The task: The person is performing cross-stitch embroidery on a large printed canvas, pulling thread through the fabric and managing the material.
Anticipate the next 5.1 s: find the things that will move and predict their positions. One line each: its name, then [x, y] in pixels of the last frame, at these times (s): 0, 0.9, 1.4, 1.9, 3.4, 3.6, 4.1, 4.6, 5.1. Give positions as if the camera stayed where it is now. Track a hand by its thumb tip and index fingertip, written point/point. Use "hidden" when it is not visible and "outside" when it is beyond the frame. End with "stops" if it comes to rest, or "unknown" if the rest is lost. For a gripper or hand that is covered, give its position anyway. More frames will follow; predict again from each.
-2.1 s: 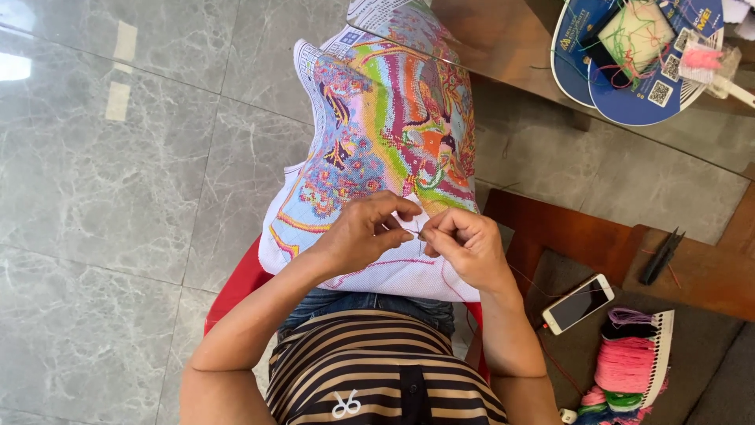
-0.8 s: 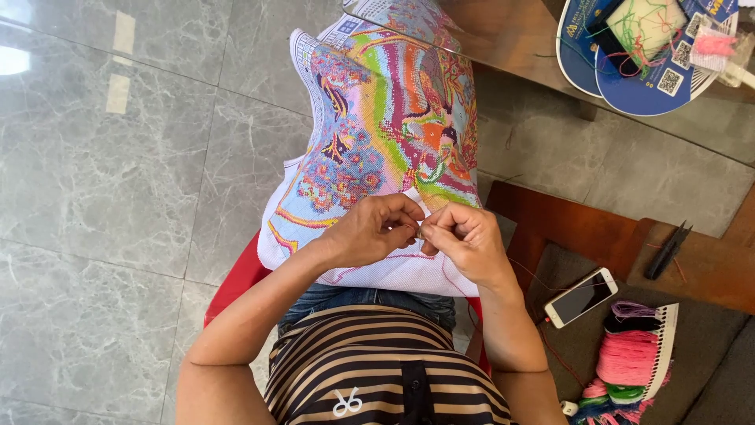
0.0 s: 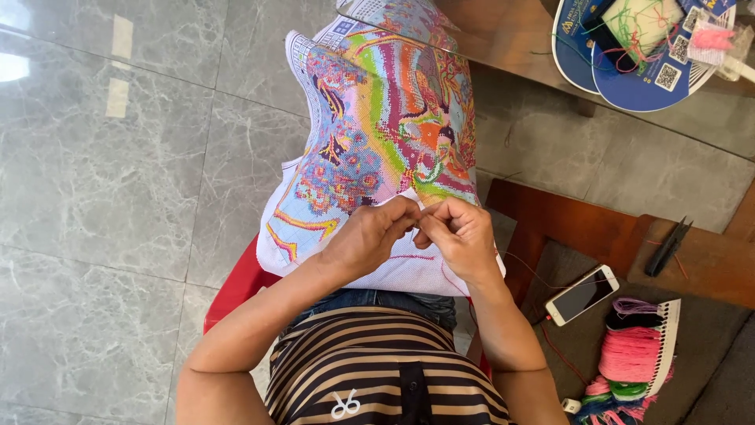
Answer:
long pink embroidery thread: [418, 217] [413, 222] [409, 220] [408, 221] [415, 233] [414, 227] [416, 225] [415, 220] [436, 221]
needle with short pale pink thread: hidden hidden hidden hidden [423, 234] [421, 229] [424, 229] [426, 228] [480, 242]
left hand: [406, 222]/[418, 218] [401, 210]/[407, 208] [401, 208]/[410, 201] [401, 208]/[410, 203] [417, 240]/[415, 248] [417, 228]/[413, 237] [417, 227]/[412, 236] [416, 224]/[412, 235] [405, 211]/[400, 222]
right hand: [420, 219]/[430, 237] [419, 221]/[434, 239] [411, 223]/[422, 239] [409, 229]/[427, 245] [431, 236]/[446, 254] [425, 230]/[439, 251] [430, 229]/[442, 246] [434, 232]/[442, 248] [497, 252]/[504, 269]

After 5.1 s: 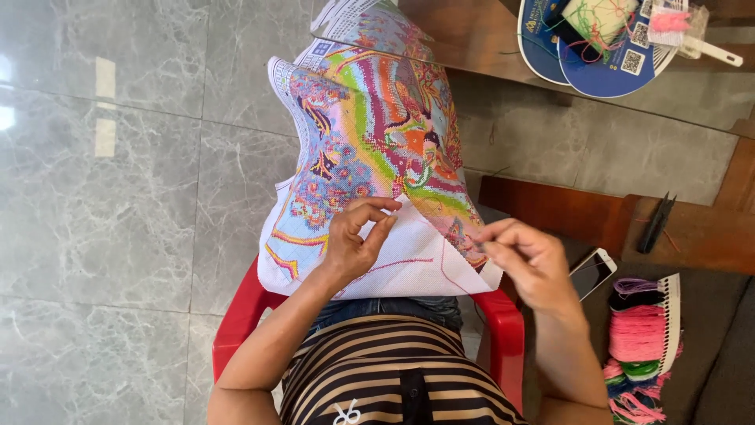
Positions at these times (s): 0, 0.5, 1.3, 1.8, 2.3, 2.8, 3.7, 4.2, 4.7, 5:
long pink embroidery thread: [425, 224] [414, 211] [432, 250] [429, 244] [424, 251] [405, 243] [382, 233] stops
needle with short pale pink thread: [470, 240] [517, 225] outside outside outside outside outside outside outside outside
left hand: [394, 218]/[390, 229] [375, 200]/[370, 213] [392, 221]/[385, 231] [395, 218]/[388, 229] [382, 240]/[376, 247] [338, 233]/[334, 242] [331, 227]/[330, 235] [333, 229]/[329, 236] stops
right hand: [486, 248]/[496, 263] [530, 229]/[531, 244] outside outside/[625, 0] outside [680, 12]/[677, 4] outside outside [636, 7]/[641, 4] [671, 14]/outside

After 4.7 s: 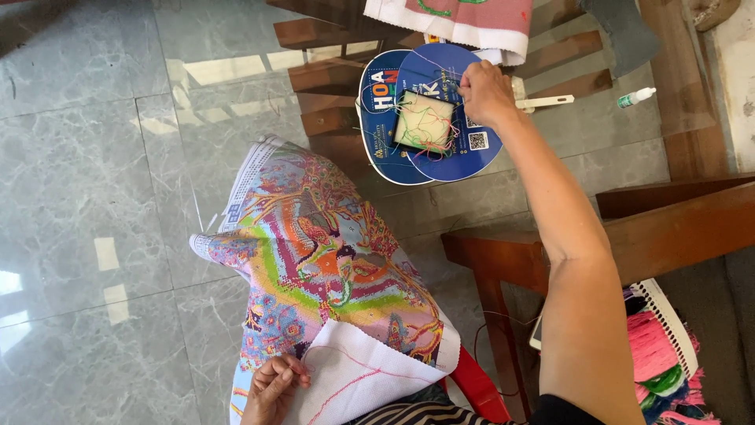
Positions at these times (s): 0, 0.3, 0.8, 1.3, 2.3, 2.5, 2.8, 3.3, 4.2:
printed cross-stitch canvas: [327, 281] [327, 281] [327, 281] [327, 281] [327, 281] [327, 281] [327, 281] [299, 347] outside
long pink embroidery thread: [342, 352] [340, 352] [341, 351] [341, 350] [339, 350] [342, 351] [349, 369] outside outside
needle with short pale pink thread: [446, 68] [444, 69] [444, 69] [443, 73] [428, 89] [429, 93] hidden hidden hidden
left hand: [291, 371]/[290, 379] [292, 370]/[290, 380] [293, 371]/[292, 381] [294, 372]/[293, 381] [294, 373]/[292, 383] [295, 372]/[294, 382] [295, 396]/[292, 407] outside outside
right hand: [465, 93]/[466, 91] [487, 95]/[465, 77] [481, 106]/[455, 83] [448, 81]/[448, 73] [432, 93]/[431, 87] [439, 92]/[445, 64] [431, 202]/[430, 186] outside outside

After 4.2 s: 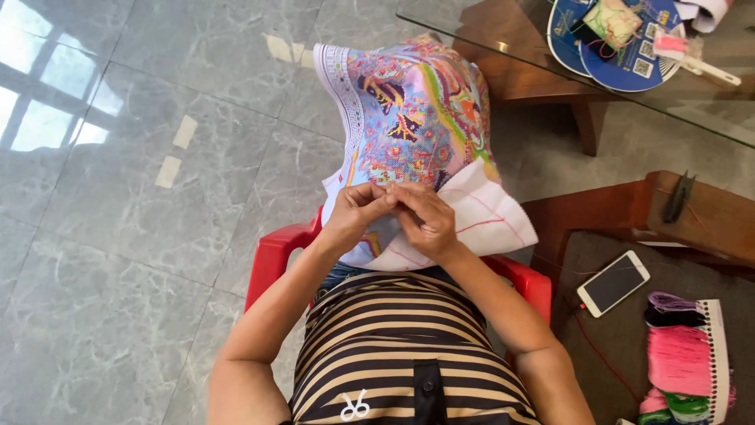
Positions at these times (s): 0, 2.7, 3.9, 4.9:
long pink embroidery thread: [390, 195] [597, 98] [591, 104] [590, 137]
left hand: [396, 198]/[392, 203] [338, 331]/[351, 318] [389, 91]/[401, 105] [427, 137]/[427, 157]
right hand: [391, 201]/[391, 191] outside outside outside

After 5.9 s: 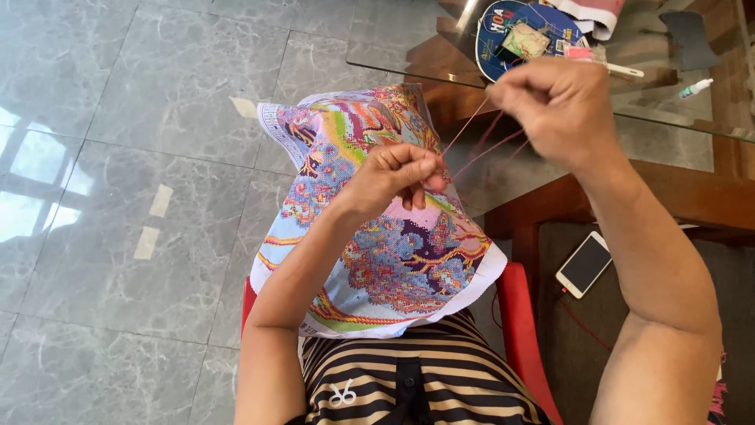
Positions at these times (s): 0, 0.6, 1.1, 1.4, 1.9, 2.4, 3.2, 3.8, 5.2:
long pink embroidery thread: [474, 136] [473, 136] [467, 155] [391, 191] [444, 199] [490, 187] [481, 161] [489, 154] [542, 215]
left hand: [433, 166]/[440, 168] [438, 216]/[440, 217] [373, 144]/[388, 139] [353, 127]/[355, 121] [419, 181]/[426, 184] [433, 192]/[420, 197] [443, 205]/[427, 212] [438, 205]/[418, 198] [391, 153]/[370, 150]
right hand: [489, 90]/[489, 98] [501, 56]/[507, 69] [479, 122]/[479, 130] [422, 238]/[417, 248] [454, 224]/[454, 235] [537, 176]/[538, 177] [503, 123]/[510, 127] [520, 112]/[524, 119] unknown

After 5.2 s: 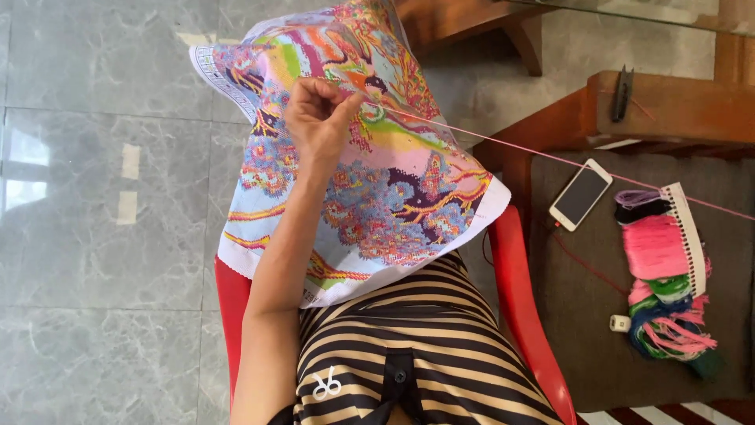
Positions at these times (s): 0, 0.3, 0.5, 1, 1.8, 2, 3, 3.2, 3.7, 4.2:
printed cross-stitch canvas: [360, 159] [360, 159] [360, 159] [353, 169] [308, 178] [351, 148] [381, 145] [391, 131] [355, 136] [345, 132]
long pink embroidery thread: [543, 155] [550, 167] [546, 164] [536, 187] [523, 215] [541, 196] [551, 131] [557, 115] [549, 131] hidden
left hand: [360, 93]/[333, 93] [379, 114]/[357, 110] [373, 107]/[351, 104] [374, 328]/[396, 302] [278, 314]/[291, 346] [288, 302]/[299, 336] [367, 397]/[419, 333] [385, 388]/[432, 343] [294, 220]/[284, 195] [297, 258]/[297, 248]

